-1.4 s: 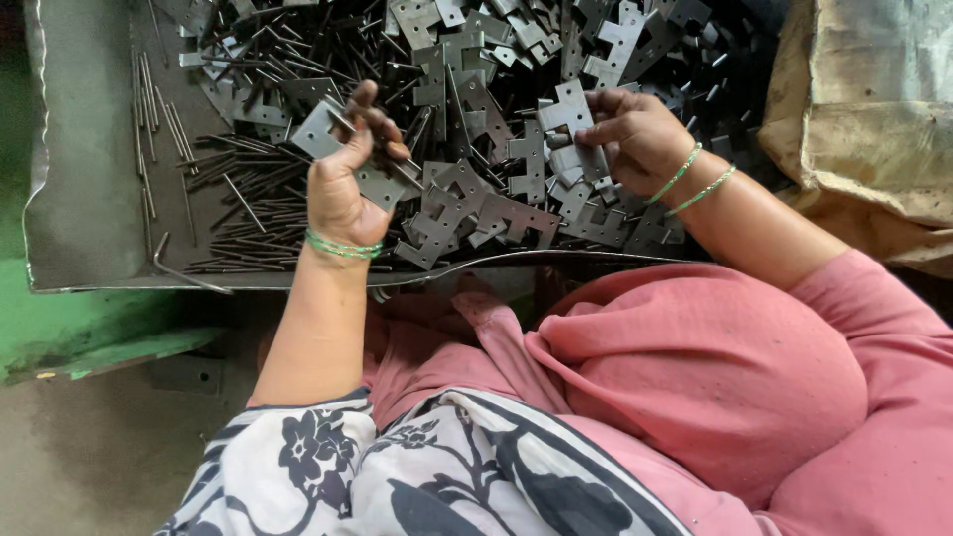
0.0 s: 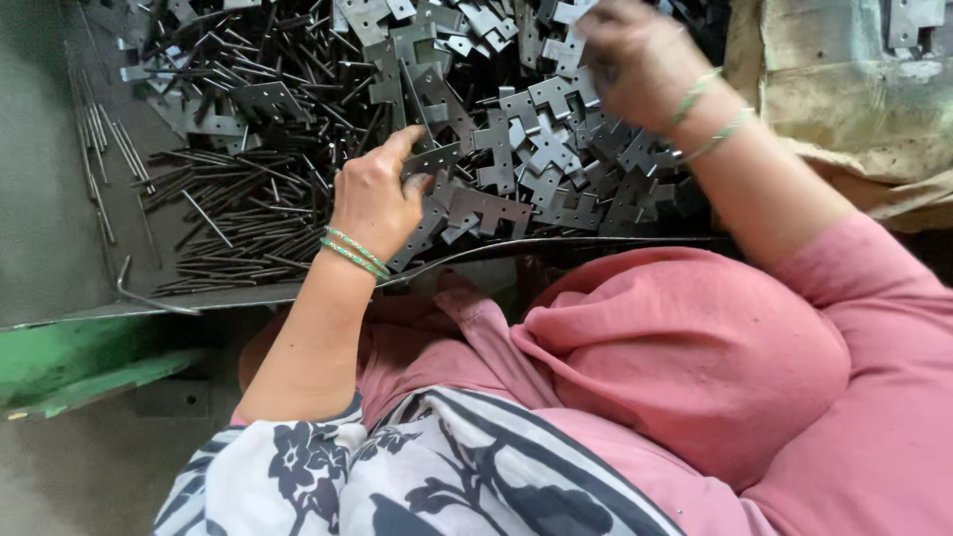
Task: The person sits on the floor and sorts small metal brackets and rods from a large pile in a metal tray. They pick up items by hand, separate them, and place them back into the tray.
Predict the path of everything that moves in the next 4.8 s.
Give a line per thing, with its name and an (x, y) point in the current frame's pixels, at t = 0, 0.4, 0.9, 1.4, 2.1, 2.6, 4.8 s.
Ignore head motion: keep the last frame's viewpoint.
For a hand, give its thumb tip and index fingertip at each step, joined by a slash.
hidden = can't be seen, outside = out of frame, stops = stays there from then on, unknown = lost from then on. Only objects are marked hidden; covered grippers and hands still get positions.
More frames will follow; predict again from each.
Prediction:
notched metal hinge plate: (432, 159) (271, 159) (379, 107) (311, 131) hidden hidden hidden
notched metal hinge plate: hidden (526, 122) (553, 100) (553, 113) (680, 42) hidden hidden
notched metal hinge plate: (490, 211) (490, 211) (490, 211) (490, 211) (490, 211) (490, 211) (331, 144)
left hand: (418, 176)/(415, 134) (197, 127)/(229, 106) (364, 140)/(361, 84) (341, 109)/(336, 80) (438, 181)/(418, 147) (444, 176)/(423, 155) (324, 122)/(334, 85)
right hand: (561, 93)/(535, 53) (546, 142)/(522, 99) (549, 72)/(553, 63) (559, 98)/(560, 78) (628, 50)/(617, 13) unknown

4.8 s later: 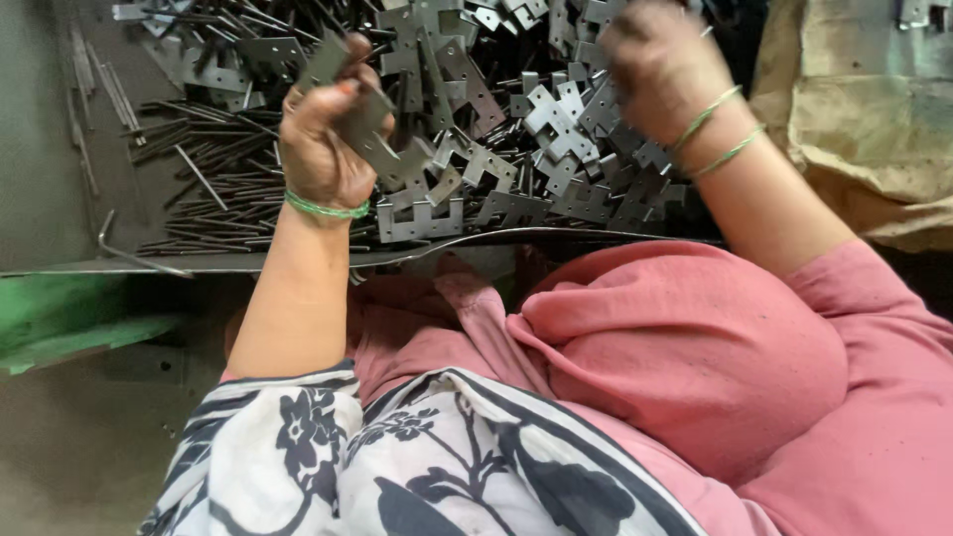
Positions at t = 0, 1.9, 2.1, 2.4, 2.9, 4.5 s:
notched metal hinge plate: hidden (424, 163) (440, 165) (262, 93) (393, 115) hidden
notched metal hinge plate: (420, 220) (420, 220) (420, 220) (420, 220) (420, 220) (438, 210)
left hand: (356, 93)/(368, 55) (427, 167)/(426, 146) (439, 139)/(450, 132) (169, 80)/(212, 51) (411, 151)/(381, 109) (422, 223)/(394, 198)

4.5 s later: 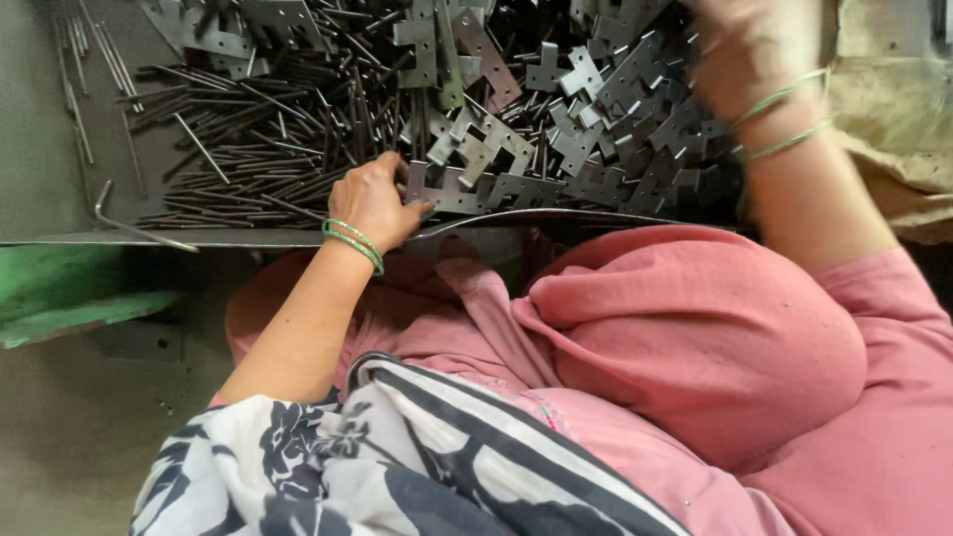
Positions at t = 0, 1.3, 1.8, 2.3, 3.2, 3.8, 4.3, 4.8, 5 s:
notched metal hinge plate: (445, 191) (398, 96) hidden hidden hidden hidden hidden hidden hidden
notched metal hinge plate: (499, 144) (499, 144) (513, 156) (519, 137) (421, 156) (449, 110) hidden hidden hidden
notched metal hinge plate: hidden hidden hidden hidden (624, 71) (551, 32) hidden hidden hidden
notched metal hinge plate: hidden hidden hidden hidden (483, 173) (483, 173) (496, 161) (514, 138) (408, 51)
left hand: (428, 204)/(401, 177) (408, 58)/(415, 33) (479, 156)/(501, 128) (513, 154)/(507, 124) (406, 140)/(410, 144) (427, 59)/(459, 51) (468, 171)/(463, 135) (477, 137)/(478, 118) (404, 97)/(394, 55)

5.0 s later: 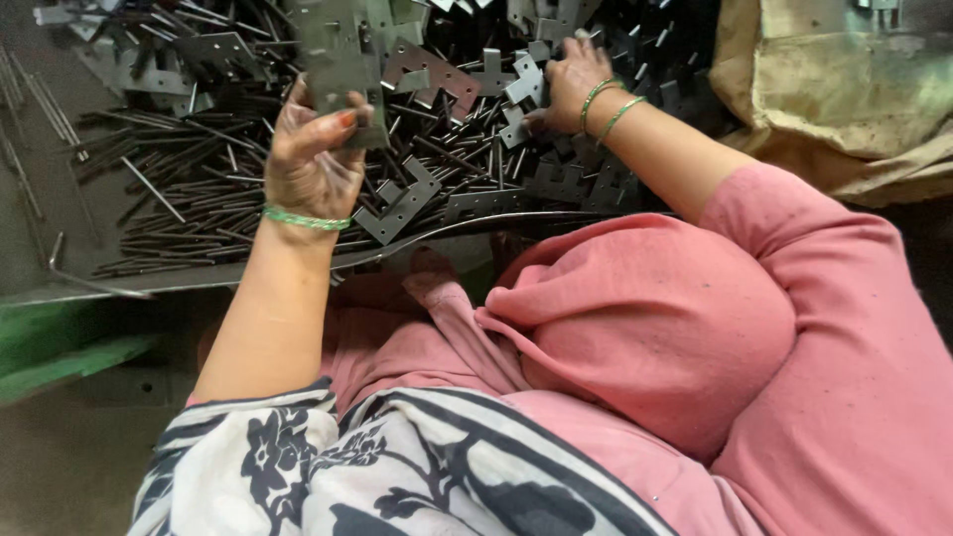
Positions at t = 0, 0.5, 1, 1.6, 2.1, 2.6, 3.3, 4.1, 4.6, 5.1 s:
notched metal hinge plate: (341, 67) (446, 160) (435, 155) (397, 119) hidden hidden hidden hidden hidden hidden
notched metal hinge plate: hidden (520, 108) (567, 32) (481, 45) hidden hidden hidden hidden hidden hidden
notched metal hinge plate: (399, 203) (399, 203) (399, 203) hidden hidden hidden (363, 76) (397, 113) hidden hidden
notched metal hinge plate: hidden hidden hidden hidden hidden hidden (504, 83) (467, 25) outside hidden
notched metal hinge plate: hidden hidden hidden hidden hidden hidden hidden hidden (351, 44) (419, 46)
left hand: (344, 113)/(329, 72) (427, 150)/(431, 148) (414, 140)/(417, 137) (367, 67)/(415, 58) (420, 170)/(437, 156) (426, 172)/(424, 163) (385, 128)/(410, 80) (374, 74)/(408, 56) (365, 106)/(339, 47) (364, 31)/(360, 26)
right hand: (526, 123)/(554, 57) (533, 117)/(529, 97) (569, 43)/(567, 29) (493, 86)/(478, 27) unknown

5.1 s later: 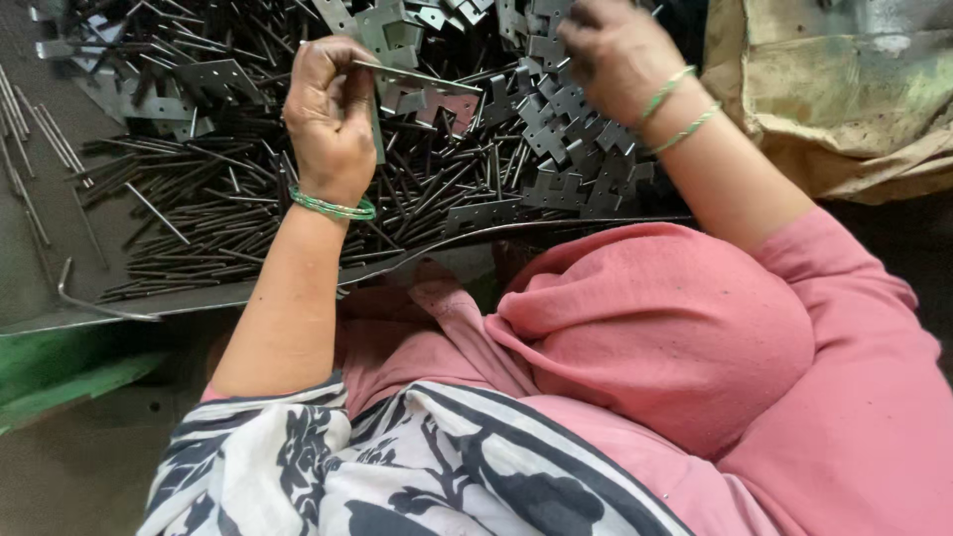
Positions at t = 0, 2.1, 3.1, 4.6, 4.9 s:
notched metal hinge plate: (441, 104) (441, 104) (441, 104) (456, 100) (236, 94)
left hand: (360, 64)/(355, 60) (388, 140)/(379, 117) (427, 206)/(427, 179) (428, 104)/(426, 92) (254, 84)/(242, 59)

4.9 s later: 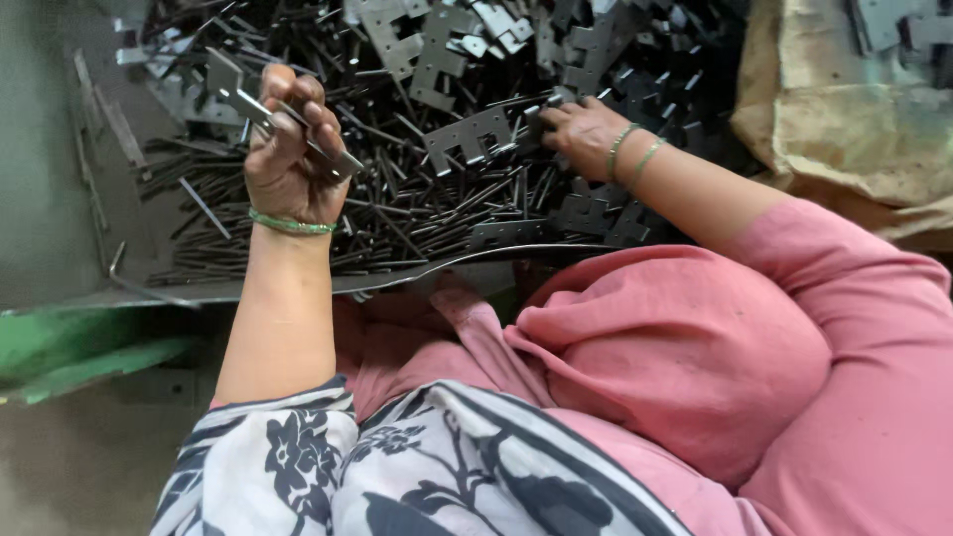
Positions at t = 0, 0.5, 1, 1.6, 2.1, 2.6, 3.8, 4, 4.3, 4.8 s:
notched metal hinge plate: (280, 115) (424, 132) (233, 109) (493, 87) hidden hidden hidden hidden hidden hidden
notched metal hinge plate: (545, 124) (569, 115) (536, 103) (525, 70) hidden hidden hidden hidden hidden hidden
notched metal hinge plate: (469, 140) (469, 140) (469, 140) (475, 141) (480, 141) (389, 140) (450, 158) (430, 119) outside hidden
left hand: (297, 105)/(288, 81) (390, 143)/(392, 136) (214, 74)/(239, 71) (468, 101)/(499, 87) (455, 170)/(462, 136) (385, 147)/(391, 108) (411, 108)/(466, 93) (389, 81)/(454, 81) (467, 93)/(422, 37) (448, 116)/(450, 86)
right hand: (579, 163)/(548, 144) (569, 124)/(559, 98) (566, 104)/(559, 72) (551, 103)/(534, 50) unknown

